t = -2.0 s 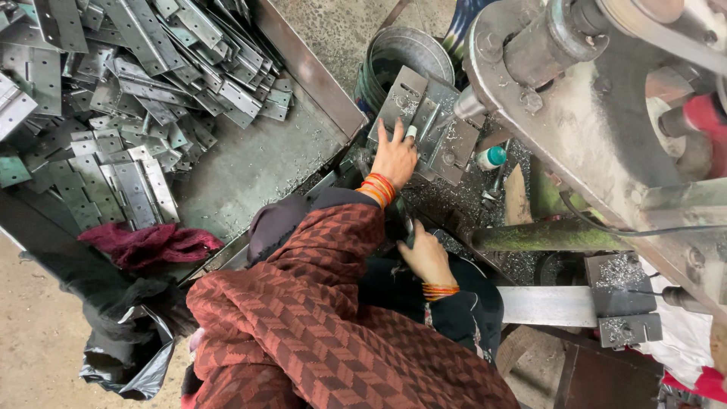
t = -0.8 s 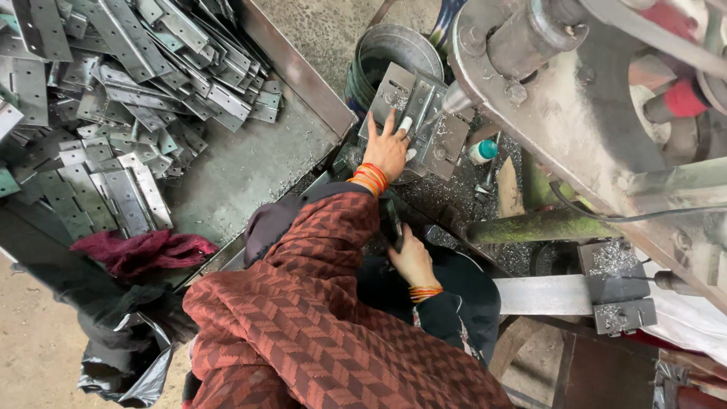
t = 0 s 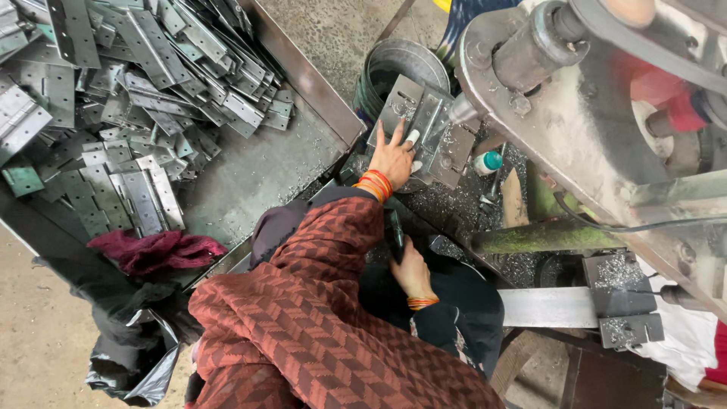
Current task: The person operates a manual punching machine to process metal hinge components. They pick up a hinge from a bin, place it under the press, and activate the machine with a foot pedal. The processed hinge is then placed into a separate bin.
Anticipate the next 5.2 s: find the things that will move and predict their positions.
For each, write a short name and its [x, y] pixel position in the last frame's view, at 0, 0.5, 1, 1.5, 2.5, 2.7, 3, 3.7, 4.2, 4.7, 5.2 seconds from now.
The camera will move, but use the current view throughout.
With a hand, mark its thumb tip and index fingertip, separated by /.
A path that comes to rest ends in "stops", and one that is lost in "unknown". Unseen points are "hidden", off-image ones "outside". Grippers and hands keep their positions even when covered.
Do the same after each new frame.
steel hinge with holes: [429, 123] [433, 111] [434, 112] [431, 110] [412, 153] [412, 150] [410, 164] [415, 164] [421, 144] [424, 142] [426, 132]
bent metal machine lever with dark grip: [395, 239] [401, 233] [396, 238] [399, 233] [402, 228] [401, 227] [406, 223] [411, 244] [416, 221] [396, 242] [400, 235]
left hand: [410, 160]/[408, 150] [415, 141]/[413, 134] [412, 139]/[412, 133] [413, 143]/[408, 136] [389, 177]/[391, 168] [396, 174]/[395, 168] [398, 169]/[399, 156] [390, 146]/[389, 123] [403, 174]/[407, 162] [407, 168]/[405, 162] [415, 155]/[411, 153]
right hand: [390, 257]/[407, 233] [394, 250]/[411, 230] [387, 258]/[407, 234] [392, 253]/[409, 231] [394, 246]/[411, 227] [393, 245]/[411, 226] [403, 233]/[417, 217] [427, 193]/[432, 184] [415, 229]/[425, 207] [389, 265]/[408, 238] [396, 257]/[413, 229]

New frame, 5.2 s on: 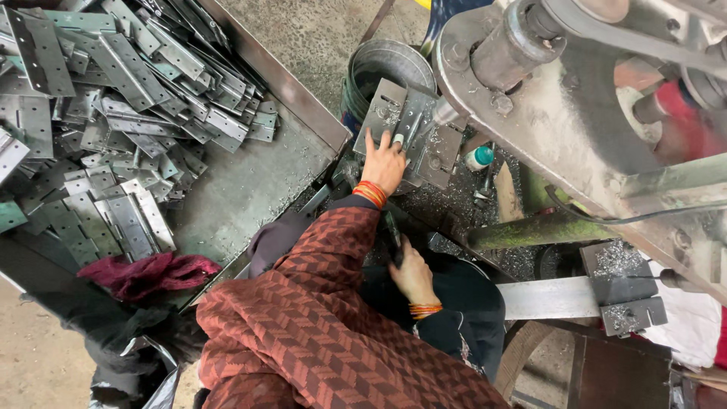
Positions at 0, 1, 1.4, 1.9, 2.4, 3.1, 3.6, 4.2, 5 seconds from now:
steel hinge with holes: [411, 134] [410, 128] [415, 118] [411, 121] [418, 113] hidden hidden hidden hidden
steel hinge with holes: [127, 226] [127, 226] [127, 226] [127, 226] [127, 226] [127, 226] [116, 206] [193, 202] [330, 125]
dark steel hinge with holes: hidden hidden hidden hidden hidden hidden [143, 192] [208, 196] [226, 179]
left hand: [402, 158]/[398, 156] [397, 157]/[393, 156] [404, 150]/[401, 148] [400, 162]/[395, 152] [405, 155]/[402, 145] [178, 194]/[160, 182] [167, 211]/[140, 198] [223, 194]/[188, 193] [341, 134]/[319, 107]

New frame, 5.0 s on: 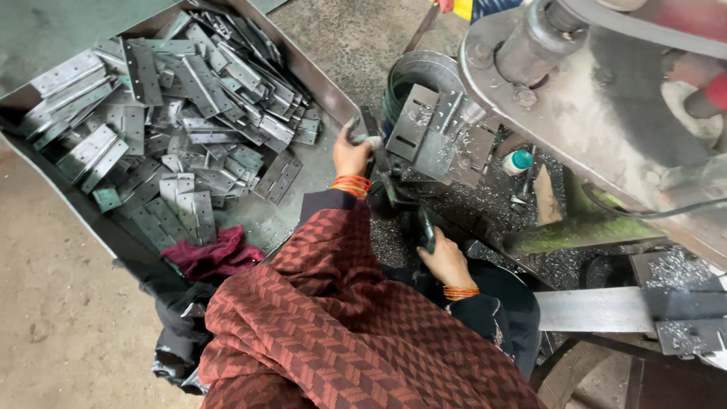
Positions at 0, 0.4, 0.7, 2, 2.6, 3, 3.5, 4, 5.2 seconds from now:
steel hinge with holes: [365, 127] [444, 134] [438, 134] [430, 126] [432, 130] [432, 128] [433, 123] [435, 127] [441, 117]
left hand: [376, 141]/[357, 118] [425, 193]/[430, 174] [420, 184]/[426, 173] [429, 162]/[423, 159] [429, 165]/[424, 160] [426, 166]/[424, 163] [430, 163]/[427, 156] [424, 169]/[426, 162] [427, 160]/[424, 152]
right hand: [419, 249]/[437, 226] [418, 249]/[435, 224] [420, 251]/[435, 231] [419, 251]/[434, 230] [427, 248]/[466, 228] [419, 254]/[435, 235] [416, 259]/[434, 247] [419, 262]/[438, 248] [421, 249]/[435, 239]

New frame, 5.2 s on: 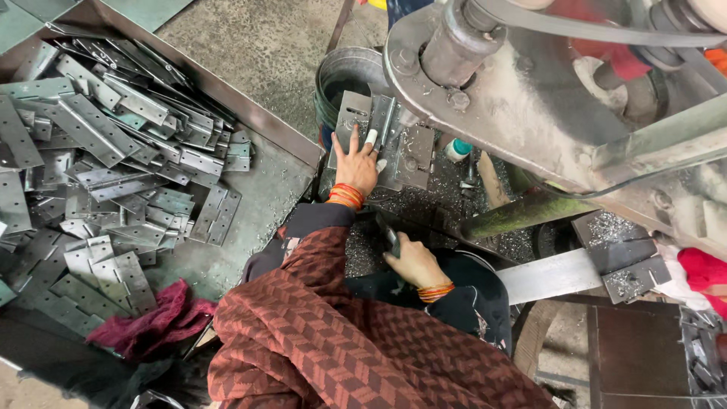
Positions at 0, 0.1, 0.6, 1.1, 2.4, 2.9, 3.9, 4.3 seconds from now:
steel hinge with holes: [385, 126] [389, 123] [391, 124] [394, 125] [389, 159] [383, 179] [379, 159] [380, 151]
bent metal machine lever with dark grip: [389, 235] [390, 238] [389, 247] [385, 257] [391, 232] [396, 246] [386, 238] [386, 253]
left hand: [377, 163]/[372, 155] [379, 159]/[375, 150] [377, 157]/[377, 150] [381, 156]/[379, 147] [377, 186]/[375, 178] [368, 173]/[361, 166] [368, 189]/[368, 185] [369, 189]/[368, 181]
right hand: [388, 257]/[399, 242] [387, 259]/[400, 241] [387, 267]/[400, 247] [383, 274]/[397, 252] [390, 260]/[401, 245] [405, 224]/[419, 202] [390, 251]/[399, 221] [383, 277]/[395, 250]

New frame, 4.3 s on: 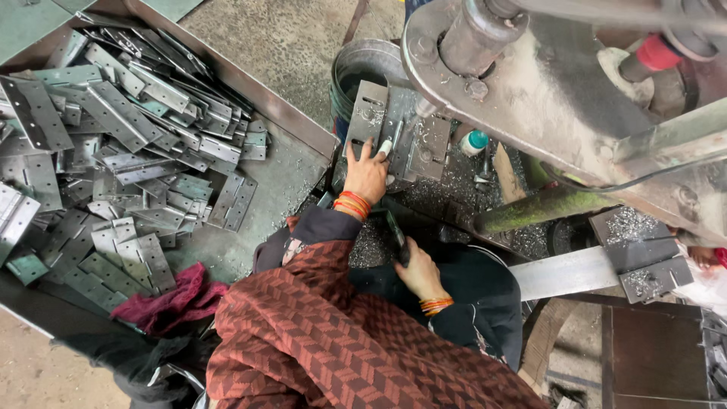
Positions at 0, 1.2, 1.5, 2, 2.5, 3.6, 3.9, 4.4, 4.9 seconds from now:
steel hinge with holes: [396, 140] [394, 128] [399, 129] [399, 126] [403, 121] hidden hidden hidden hidden
bent metal machine lever with dark grip: [399, 241] [391, 246] [399, 239] [393, 247] [406, 238] [400, 220] [411, 251] [431, 256] [431, 256]
left hand: [384, 177]/[384, 169] [390, 161]/[384, 156] [393, 167]/[388, 158] [391, 168]/[389, 157] [394, 162]/[393, 154] [376, 310]/[389, 296] [375, 340]/[388, 318] [420, 311]/[428, 295] [410, 307]/[417, 292]
right hand: [394, 263]/[408, 238] [386, 268]/[402, 240] [392, 261]/[408, 235] [387, 267]/[401, 242] [398, 257]/[412, 231] [394, 249]/[406, 224] [414, 308]/[415, 271] outside outside

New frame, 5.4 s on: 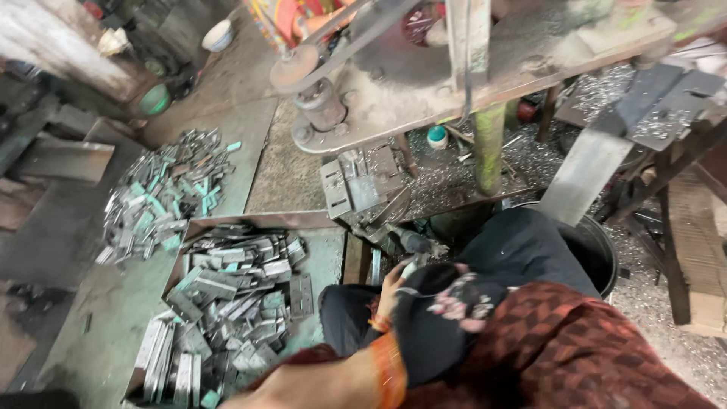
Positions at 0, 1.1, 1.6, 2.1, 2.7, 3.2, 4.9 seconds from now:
left hand: [412, 270]/[416, 260] [387, 304]/[383, 290] [386, 298]/[372, 286] [389, 297]/[372, 280] [393, 293]/[374, 273] [385, 295]/[363, 280] [413, 295]/[408, 279]
right hand: [348, 400]/[322, 388] [454, 349]/[435, 333] [554, 251]/[548, 239] outside outside outside outside

